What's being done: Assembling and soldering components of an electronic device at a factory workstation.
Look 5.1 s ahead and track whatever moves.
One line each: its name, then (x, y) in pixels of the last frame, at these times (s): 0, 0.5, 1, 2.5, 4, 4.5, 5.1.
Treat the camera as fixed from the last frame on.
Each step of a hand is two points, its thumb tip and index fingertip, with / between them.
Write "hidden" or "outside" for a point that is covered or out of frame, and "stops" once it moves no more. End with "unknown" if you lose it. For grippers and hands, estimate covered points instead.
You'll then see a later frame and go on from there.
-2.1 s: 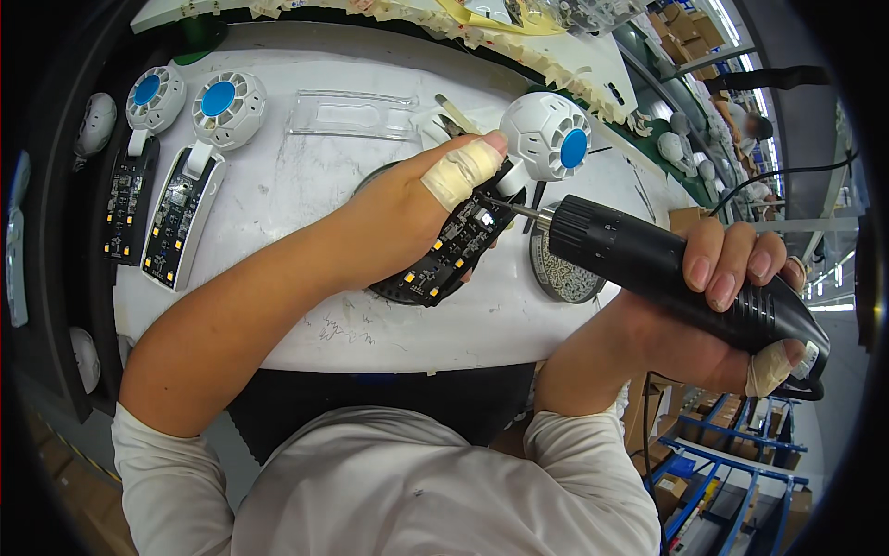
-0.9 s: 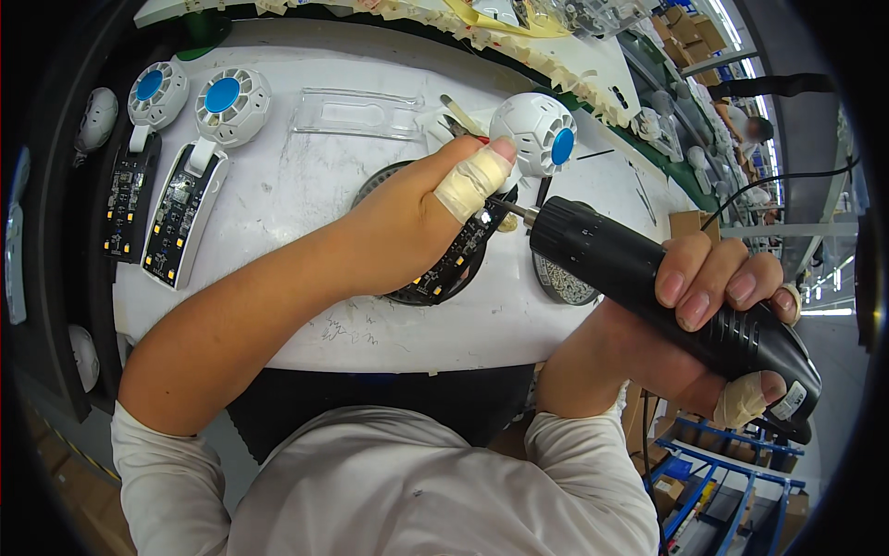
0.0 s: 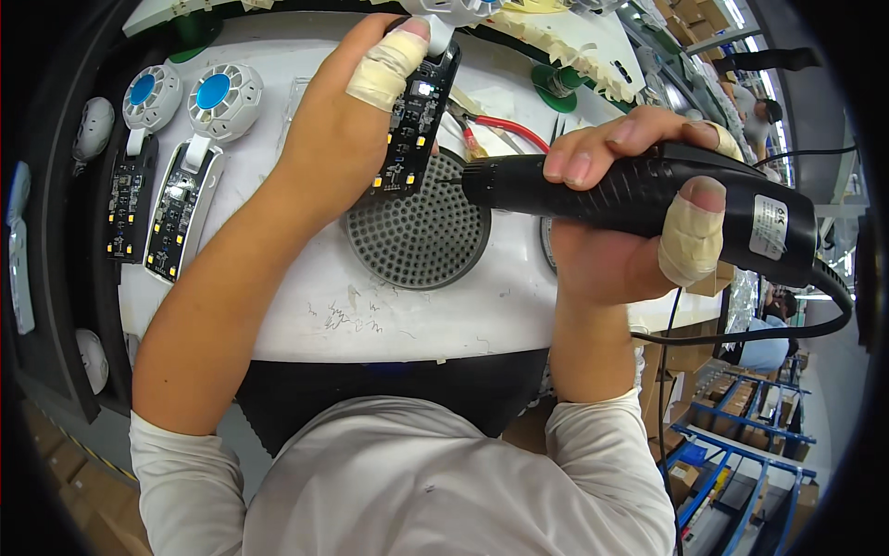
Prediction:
white ball-head fan with black handle: (428, 76) (432, 81) (427, 75) (436, 90) (460, 66) (485, 105) (443, 34)
black electric screwdriver: (632, 195) (631, 199) (657, 258) (628, 291) (624, 171) (640, 195) (640, 195)
clear plastic cover: (296, 108) (296, 108) (296, 108) (296, 108) (296, 108) (296, 108) (342, 80)
left hand: (409, 31)/(430, 53) (419, 33)/(432, 47) (399, 25)/(435, 57) (420, 50)/(444, 59) (474, 174)/(482, 52) (489, 230)/(506, 83) (457, 179)/(479, 33)
right hand: (727, 216)/(703, 124) (711, 223)/(691, 120) (807, 345)/(792, 241) (752, 439)/(784, 284) (659, 197)/(644, 188) (584, 53)/(555, 17) (533, 75)/(515, 53)

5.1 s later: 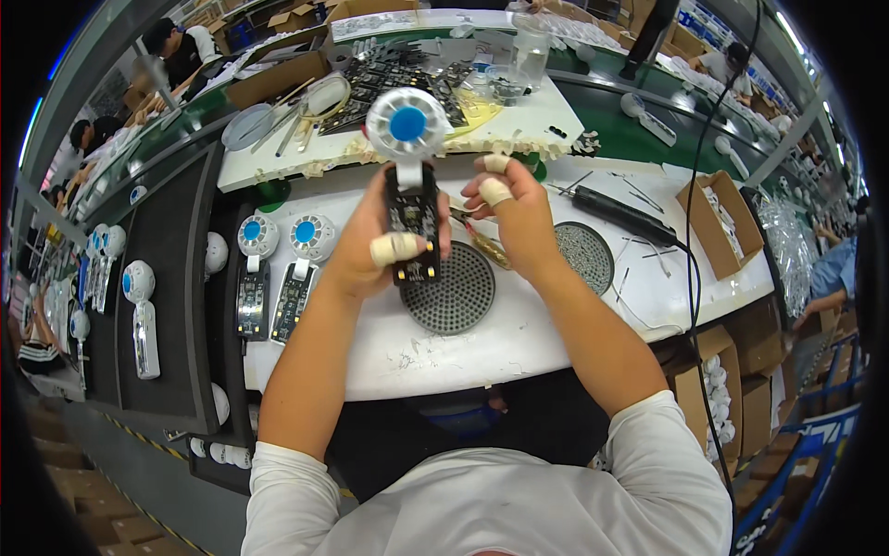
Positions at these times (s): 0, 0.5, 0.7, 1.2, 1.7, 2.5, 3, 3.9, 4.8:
white ball-head fan with black handle: (410, 183) (333, 161) (328, 162) (354, 166) (392, 175) (380, 171) (372, 170) (371, 173) (633, 88)
clear plastic cover: (386, 214) (399, 199) (397, 174) (394, 182) (414, 196) (395, 180) (393, 205) (368, 225) (625, 105)
left hand: (433, 252)/(434, 170) (315, 160)/(339, 147) (315, 168)/(329, 150) (371, 172)/(353, 152) (402, 210)/(382, 154) (393, 178)/(390, 167) (375, 175)/(379, 155) (374, 174)/(383, 154) (479, 245)/(467, 240)
right hand: (482, 176)/(473, 164) (415, 213)/(405, 202) (446, 175)/(437, 167) (420, 190)/(432, 161) (427, 186)/(417, 178) (420, 212)/(412, 185) (410, 215)/(420, 184) (398, 241)/(423, 245) (631, 105)/(620, 124)

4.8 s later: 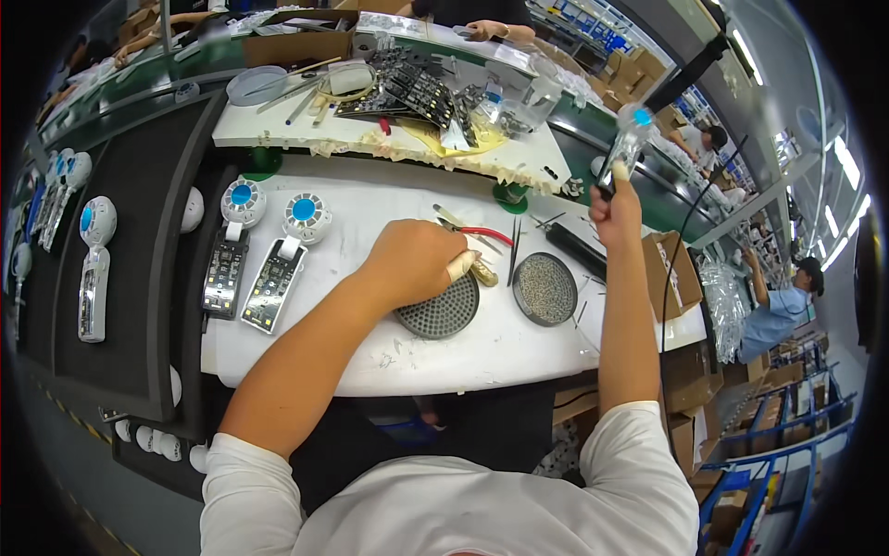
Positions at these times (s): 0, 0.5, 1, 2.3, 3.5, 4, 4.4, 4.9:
white ball-head fan with white handle: (286, 256) (286, 256) (307, 212) (438, 199) (460, 214) (455, 195) (448, 185) (444, 183)
black electric screwdriver: (575, 247) (575, 247) (575, 247) (575, 247) (562, 229) stops
black LED circuit board: (272, 289) (272, 289) hidden (442, 252) (453, 268) (451, 264) (461, 244) (458, 236)
left hand: (469, 259)/(456, 253) (470, 246)/(446, 249) (294, 245)/(293, 234) (451, 198)/(453, 211) (461, 217)/(447, 204) (457, 221)/(459, 201) (448, 221)/(467, 209) (444, 221)/(461, 212)
right hand: (620, 161)/(605, 175) (577, 170)/(567, 168) (612, 161)/(613, 149) (580, 231)/(581, 216) (543, 230)/(541, 206) (503, 170)/(481, 177) (466, 224)/(466, 205) (459, 234)/(463, 204)

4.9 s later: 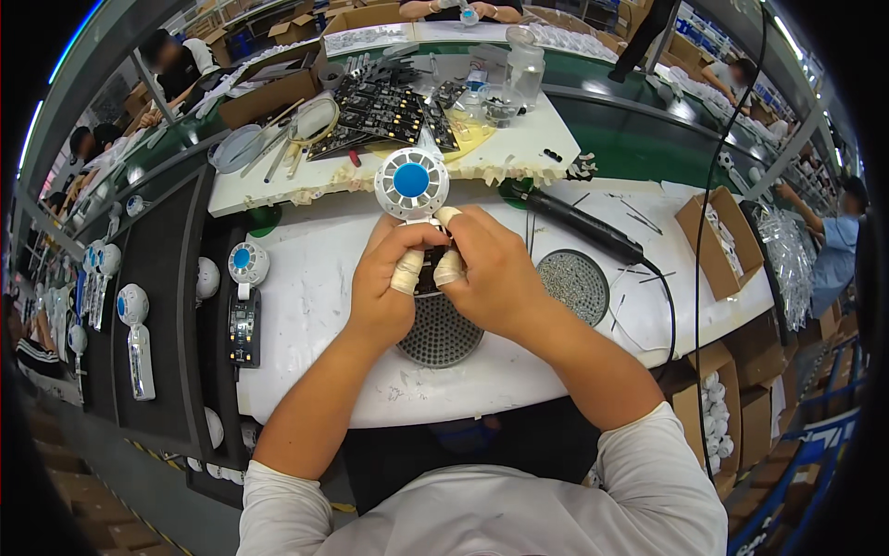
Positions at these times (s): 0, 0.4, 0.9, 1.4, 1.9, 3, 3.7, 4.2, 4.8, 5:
white ball-head fan with white handle: (415, 208) (423, 207) (421, 210) (411, 199) (415, 200) (374, 203) (344, 172) (354, 181) stops
red and yellow handled cutters: hidden hidden hidden hidden hidden (473, 233) (417, 260) (419, 268) (424, 276) (424, 274)
black LED circuit board: (428, 271) (437, 264) (435, 259) (430, 256) hidden (351, 225) (335, 239) stops
left hand: (425, 250)/(440, 237) (429, 263)/(451, 227) (426, 267)/(443, 224) (429, 266)/(423, 206) (419, 266)/(437, 209) (390, 224)/(355, 170) (386, 245)/(356, 179) (395, 255)/(361, 184) (399, 256)/(352, 180) (400, 255)/(353, 180)
right hand: (448, 258)/(443, 226) (458, 245)/(452, 218) (466, 245)/(452, 201) (440, 259)/(460, 215) (440, 251)/(456, 211) (499, 258)/(494, 227) (449, 273)/(420, 280) (442, 300)/(409, 286) (440, 318)/(419, 297) (440, 321)/(417, 294)

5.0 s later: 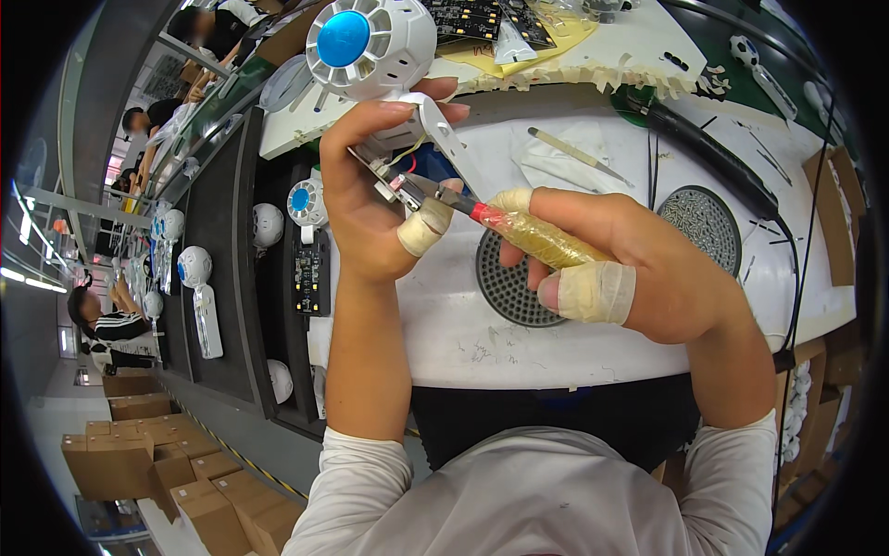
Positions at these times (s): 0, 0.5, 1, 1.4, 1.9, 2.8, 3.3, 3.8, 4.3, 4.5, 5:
red and yellow handled cutters: (511, 225) (520, 223) (530, 223) (527, 226) (533, 218) (508, 213) (516, 215) (506, 205) (506, 220) (503, 218) (510, 208)
black LED circuit board: (388, 182) (389, 178) (399, 178) (399, 179) (408, 174) (384, 181) (404, 185) (404, 174) (398, 185) (401, 183) (416, 171)
left hand: (478, 194)/(392, 96) (475, 191)/(397, 94) (474, 189)/(404, 103) (475, 188)/(406, 102) (484, 191)/(419, 102) (472, 188)/(401, 115) (487, 206)/(429, 118) (492, 184)/(418, 113) (489, 201)/(420, 108) (495, 198)/(420, 114) (497, 174)/(426, 113)
right hand: (532, 299)/(505, 245) (544, 304)/(506, 238) (549, 292)/(516, 238) (548, 298)/(518, 241) (548, 289)/(512, 228) (556, 275)/(494, 208) (558, 283)/(507, 221) (532, 274)/(495, 204) (532, 283)/(496, 217) (536, 284)/(495, 223) (542, 268)/(501, 224)

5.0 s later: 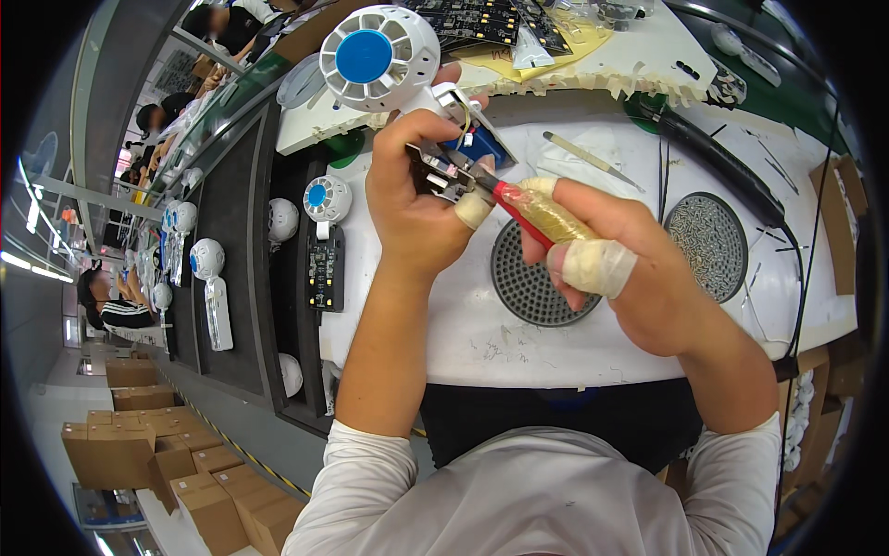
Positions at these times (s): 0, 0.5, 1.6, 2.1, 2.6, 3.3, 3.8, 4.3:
white ball-head fan with white handle: (417, 95) (488, 136) (526, 182) (419, 221) (356, 229) stops
white ball-head fan with black handle: (324, 240) (324, 240) (324, 240) (322, 209) (435, 193) (541, 141) (537, 151) (547, 148)
red and yellow handled cutters: (525, 208) (574, 171) (619, 203) (619, 203) (619, 203) (619, 203) (619, 203) hidden
black LED circuit board: (435, 171) (457, 162) (399, 254) (365, 273) stops
left hand: (511, 175)/(444, 115) (483, 180)/(469, 124) (442, 257)/(416, 223) (343, 240)/(316, 222) (456, 231)/(397, 178) (551, 179)/(523, 135) (517, 194)/(549, 128) (529, 197)/(554, 129)
right hand: (553, 267)/(514, 224) (583, 209)/(572, 143) (521, 216)/(536, 128) (422, 245)/(436, 170) (411, 158)/(434, 83) (573, 165)/(576, 122) (579, 182)/(572, 133) (592, 195)/(581, 142)

